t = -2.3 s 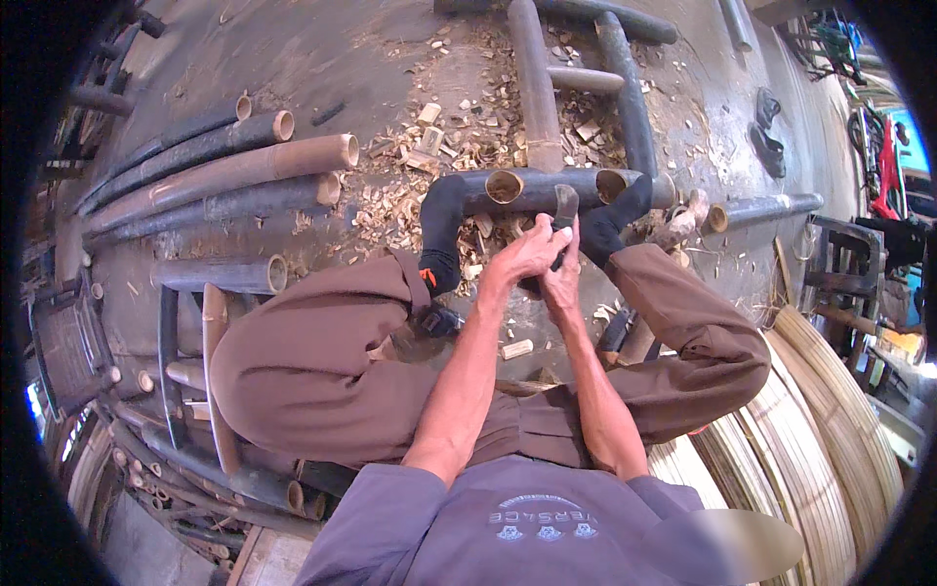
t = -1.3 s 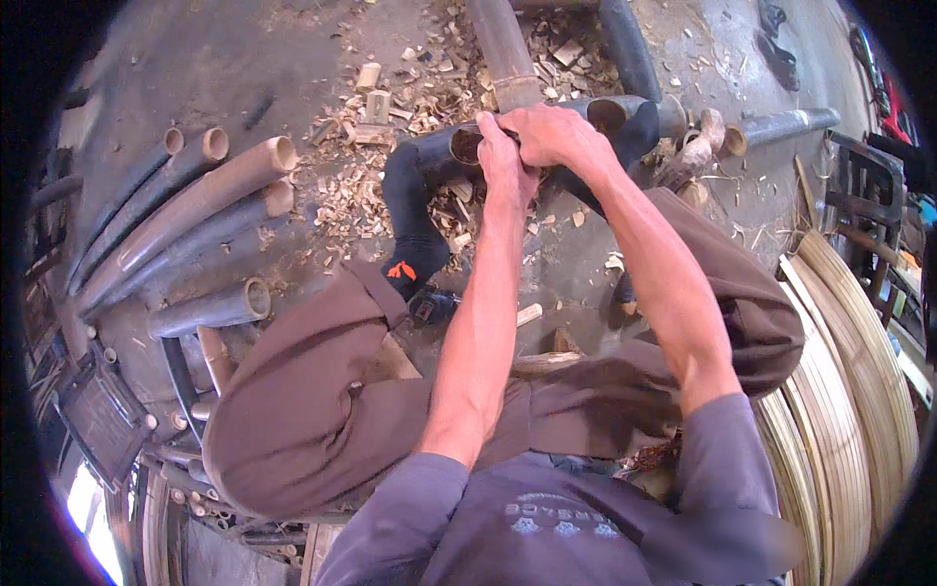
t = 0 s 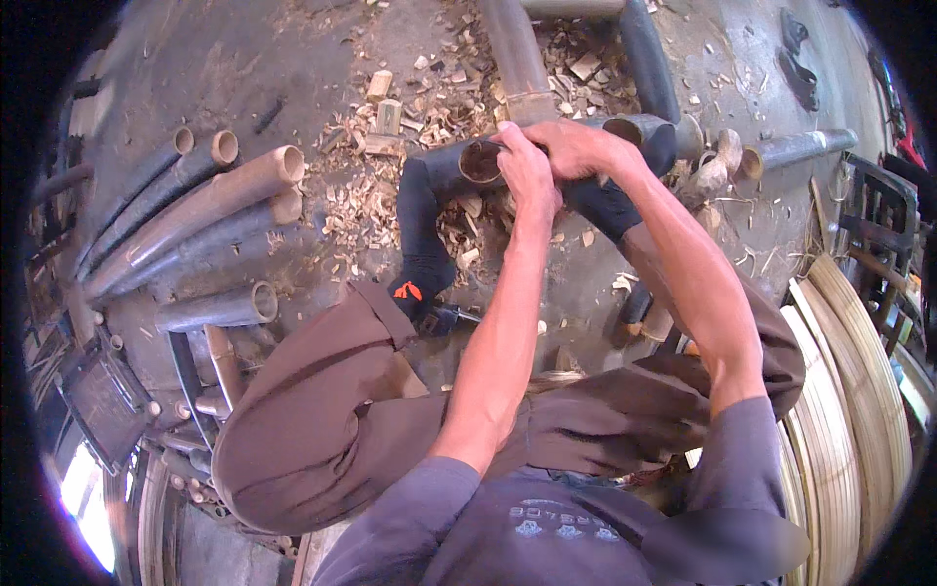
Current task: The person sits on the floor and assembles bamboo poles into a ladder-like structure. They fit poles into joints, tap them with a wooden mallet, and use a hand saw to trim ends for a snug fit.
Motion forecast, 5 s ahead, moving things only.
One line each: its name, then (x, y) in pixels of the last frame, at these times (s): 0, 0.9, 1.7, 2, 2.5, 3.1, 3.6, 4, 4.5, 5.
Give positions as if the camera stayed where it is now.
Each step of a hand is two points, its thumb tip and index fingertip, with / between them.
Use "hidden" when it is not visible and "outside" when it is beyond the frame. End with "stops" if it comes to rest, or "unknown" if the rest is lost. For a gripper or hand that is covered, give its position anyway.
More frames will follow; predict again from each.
carving knife with black handle: (527, 142) (497, 215) (487, 218) (561, 63) (446, 109) (479, 114) (547, 163) (453, 122) (419, 146) (581, 90)
left hand: (502, 125)/(535, 142) (486, 180)/(486, 202) (487, 159)/(489, 176) (474, 71)/(520, 111) (385, 56)/(401, 53) (445, 44)/(453, 44) (618, 116)/(612, 123) (442, 43)/(457, 44) (371, 139)/(386, 133) outside/(584, 18)
right hand: (535, 173)/(515, 149) (479, 238)/(475, 182) (480, 216)/(499, 180) (556, 63)/(574, 32) (421, 62)/(417, 82) (455, 55)/(454, 50) (609, 135)/(586, 112) (448, 55)/(455, 49) (393, 145)/(389, 132) (575, 69)/(522, 94)

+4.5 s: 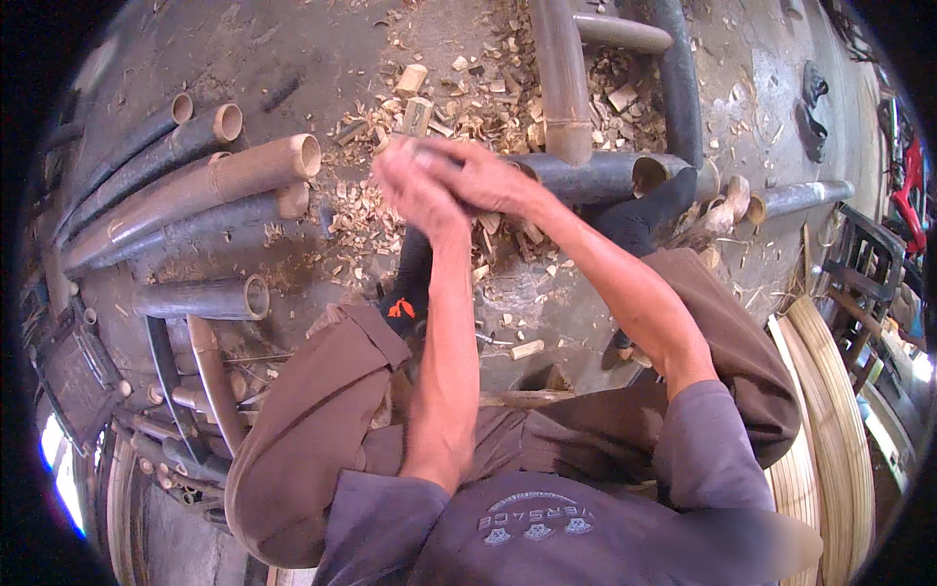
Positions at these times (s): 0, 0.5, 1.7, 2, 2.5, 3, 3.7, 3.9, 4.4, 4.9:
carving knife with black handle: (447, 161) (637, 150) (559, 188) (508, 134) (458, 195) (546, 178) (445, 194) (532, 132) (586, 239) (529, 235)
left hand: (396, 147)/(410, 140) (666, 51)/(656, 67) (639, 148)/(636, 146) (553, 54)/(546, 59) (395, 140)/(401, 136) (611, 149)/(631, 136) (403, 165)/(392, 165) (491, 173)/(501, 181) (601, 244)/(564, 222) (539, 221)/(518, 220)
right hand: (421, 158)/(412, 138) (641, 125)/(572, 130) (626, 164)/(611, 140) (545, 74)/(521, 73) (419, 152)/(412, 143) (609, 143)/(600, 126) (421, 156)/(411, 146) (539, 105)/(552, 75) (535, 280)/(590, 222) (491, 259)/(531, 217)

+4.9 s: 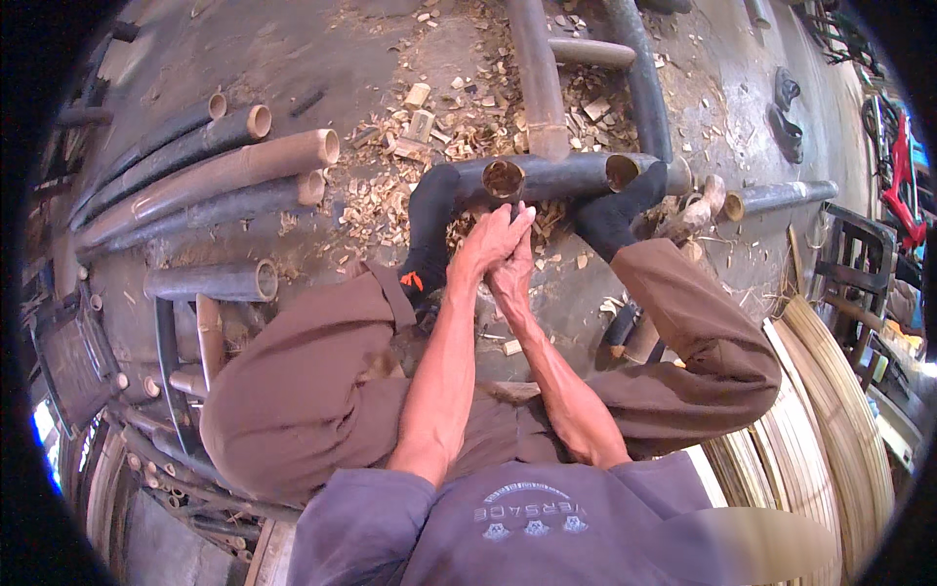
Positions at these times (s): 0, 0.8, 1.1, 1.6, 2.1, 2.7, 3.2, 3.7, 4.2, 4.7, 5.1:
carving knife with black handle: (515, 220) (522, 223) (465, 210) (501, 268) (513, 295) stops
long brown bamboo pole: (205, 177) (205, 177) (205, 177) (205, 177) (205, 177) (250, 168) (306, 147) (271, 20) outside outside outside
left hand: (525, 212)/(509, 219) (519, 189)/(507, 203) (493, 186)/(460, 190) (492, 166)/(477, 157) (508, 191)/(495, 172) (338, 197)/(364, 160) (224, 180)/(256, 135) (345, 33)/(255, 24) (729, 109)/outside (727, 63)/outside outside
right hand: (483, 244)/(518, 209) (508, 243)/(506, 194) (446, 194)/(474, 180) (502, 295)/(512, 250) (377, 158)/(379, 118) (522, 166)/(505, 100) (589, 198)/(595, 137) (488, 197)/(499, 151) unknown

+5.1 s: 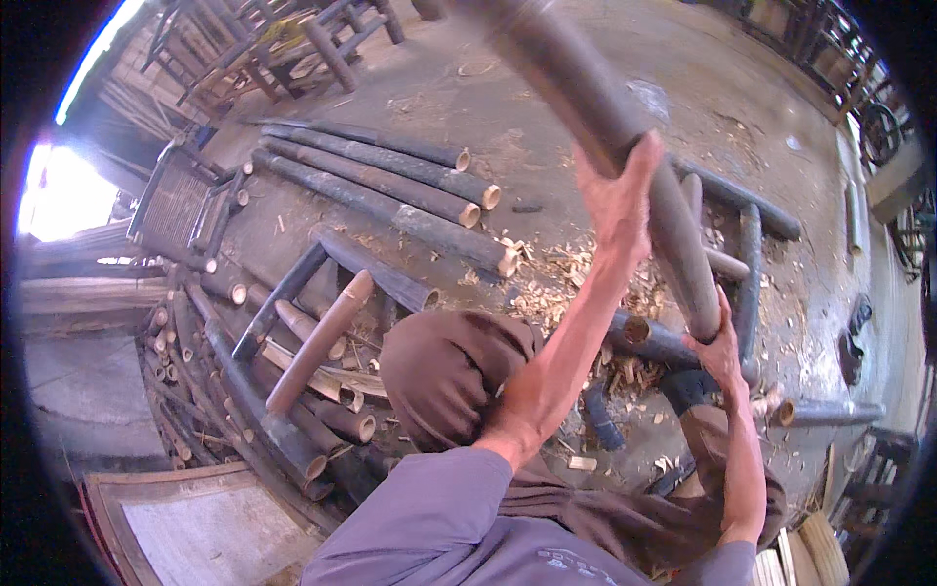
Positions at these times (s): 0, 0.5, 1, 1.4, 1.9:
carving knife with black handle: (600, 416) (600, 416) (600, 416) (603, 406) (657, 367)
long brown bamboo pole: (615, 139) (479, 215) (470, 211) stops
left hand: (652, 140)/(612, 125) (512, 220)/(509, 229) (515, 227)/(483, 233) (622, 248)/(615, 235) (681, 370)/(646, 368)
right hand: (688, 341)/(721, 287) (664, 335)/(674, 289) (587, 310)/(597, 288) (596, 429)/(620, 392) (637, 367)/(658, 358)

